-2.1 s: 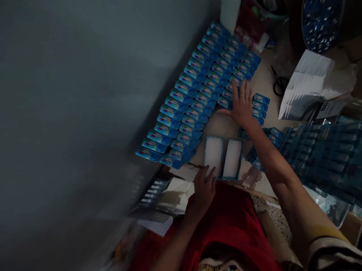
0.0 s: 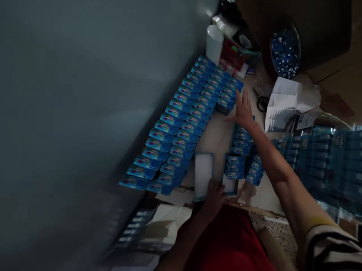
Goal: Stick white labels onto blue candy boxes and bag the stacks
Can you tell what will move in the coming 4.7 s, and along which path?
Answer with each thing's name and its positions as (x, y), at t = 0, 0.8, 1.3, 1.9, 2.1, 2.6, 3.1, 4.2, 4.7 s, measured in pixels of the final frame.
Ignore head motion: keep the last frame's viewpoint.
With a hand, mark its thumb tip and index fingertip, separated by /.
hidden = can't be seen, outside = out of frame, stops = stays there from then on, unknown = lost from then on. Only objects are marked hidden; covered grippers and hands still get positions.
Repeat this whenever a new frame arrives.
bunch of three blue candy boxes: (226, 100) (225, 102) (236, 200) (234, 191) stops
left hand: (224, 194)/(225, 196) (220, 205)/(222, 202) (227, 218)/(224, 201) (233, 202)/(230, 184) (233, 198)/(229, 182) (226, 191)/(224, 180) (146, 203)/(144, 203) (150, 179)/(158, 178) (151, 187)/(157, 179)
right hand: (223, 116)/(237, 92) (218, 107)/(228, 87) (235, 213)/(230, 203) (232, 200)/(227, 188) (231, 196)/(226, 184) (233, 115)/(240, 99) (188, 170)/(189, 149) (157, 187)/(179, 163) (162, 187)/(176, 165)

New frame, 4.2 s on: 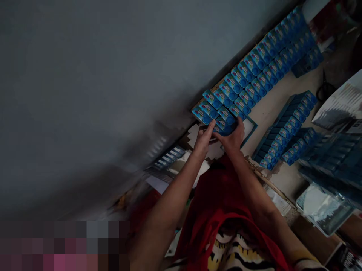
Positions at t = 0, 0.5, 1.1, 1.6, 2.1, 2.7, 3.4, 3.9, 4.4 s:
teal cardboard tray with white interior: (244, 132) (244, 132) (249, 130) (249, 135) (253, 138) (256, 138) (256, 138) (256, 138) (257, 141)
bunch of three blue candy boxes: (224, 122) (226, 124) (256, 138) (258, 127) (261, 124) stops
bunch of three blue candy boxes: (241, 106) (241, 106) (241, 106) (241, 106) (241, 106) (239, 108) (237, 110) (239, 129) (252, 149)
left hand: (214, 119)/(213, 123) (216, 125)/(214, 123) (234, 141)/(231, 135) (238, 137)/(240, 129) (245, 140)/(245, 135) (232, 152)/(234, 148) (226, 146)/(224, 140) (226, 148)/(224, 145) (246, 161)/(245, 150)
right hand: (214, 129)/(236, 117) (216, 131)/(232, 118) (247, 150)/(271, 133) (253, 138)/(267, 120) (244, 124)/(260, 105) (234, 116)/(241, 98) (232, 115)/(241, 95) (236, 139)/(247, 115) (248, 159)/(243, 151)

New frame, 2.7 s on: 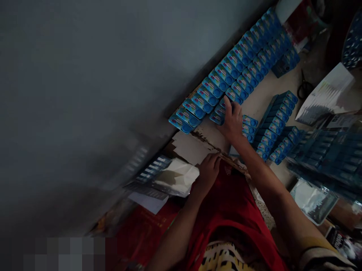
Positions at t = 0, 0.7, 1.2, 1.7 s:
bunch of three blue candy boxes: (222, 111) (220, 114) (223, 135) (241, 152)
left hand: (220, 158)/(222, 154) (213, 152)/(211, 146) (212, 154)/(211, 151) (234, 166)/(233, 154)
right hand: (218, 121)/(223, 101) (216, 120)/(223, 99) (220, 145)/(229, 121) (237, 163)/(231, 155)

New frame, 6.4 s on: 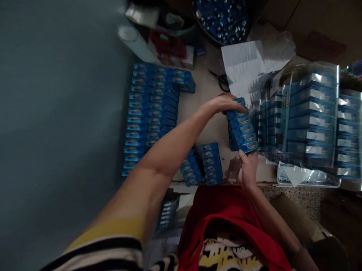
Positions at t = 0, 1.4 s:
bunch of three blue candy boxes: (210, 154) (227, 177)
bunch of three blue candy boxes: (213, 174) (195, 190)
left hand: (243, 109)/(239, 105) (198, 194)/(194, 188)
right hand: (241, 148)/(247, 142) (236, 169)/(235, 158)

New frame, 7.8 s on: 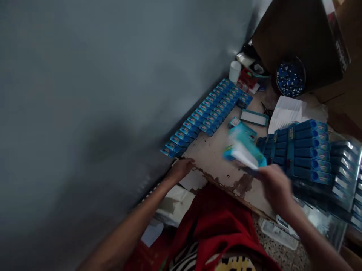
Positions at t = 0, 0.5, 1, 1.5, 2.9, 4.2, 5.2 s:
bunch of three blue candy boxes: (173, 147) (173, 147) (173, 147) (173, 147) (174, 147) (204, 150) (204, 145)
teal cardboard tray with white interior: (244, 130) (244, 130) (224, 144) (220, 147) (199, 152) (202, 161) (204, 159)
teal cardboard tray with white interior: hidden (238, 127) (243, 140) hidden (241, 147) stops
left hand: (194, 163)/(195, 162) (234, 149)/(229, 145) (218, 146)/(220, 140) (215, 148)/(214, 140) (171, 138)/(173, 134) (196, 162)/(197, 154) (181, 125)/(182, 126)

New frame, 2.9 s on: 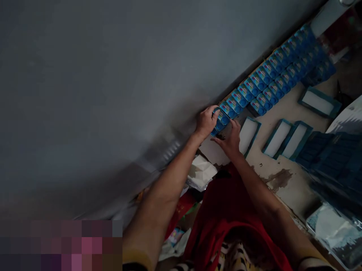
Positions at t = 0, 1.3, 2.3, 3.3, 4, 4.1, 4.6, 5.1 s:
bunch of three blue candy boxes: (219, 122) (253, 134) (259, 130) stops
bunch of three blue candy boxes: (234, 104) (234, 104) (235, 103) (225, 132) (247, 152) stops
teal cardboard tray with white interior: (247, 135) (245, 145) (248, 143) (248, 143) (250, 144) stops
left hand: (218, 110)/(219, 105) (235, 143)/(237, 134) (230, 95)/(231, 96) unknown
right hand: (211, 135)/(229, 118) (249, 141)/(260, 121) (228, 111)/(236, 95) (219, 138)/(214, 123) (239, 162)/(232, 156) (238, 162)/(232, 156) (240, 158)/(234, 147) (243, 155)/(251, 134)

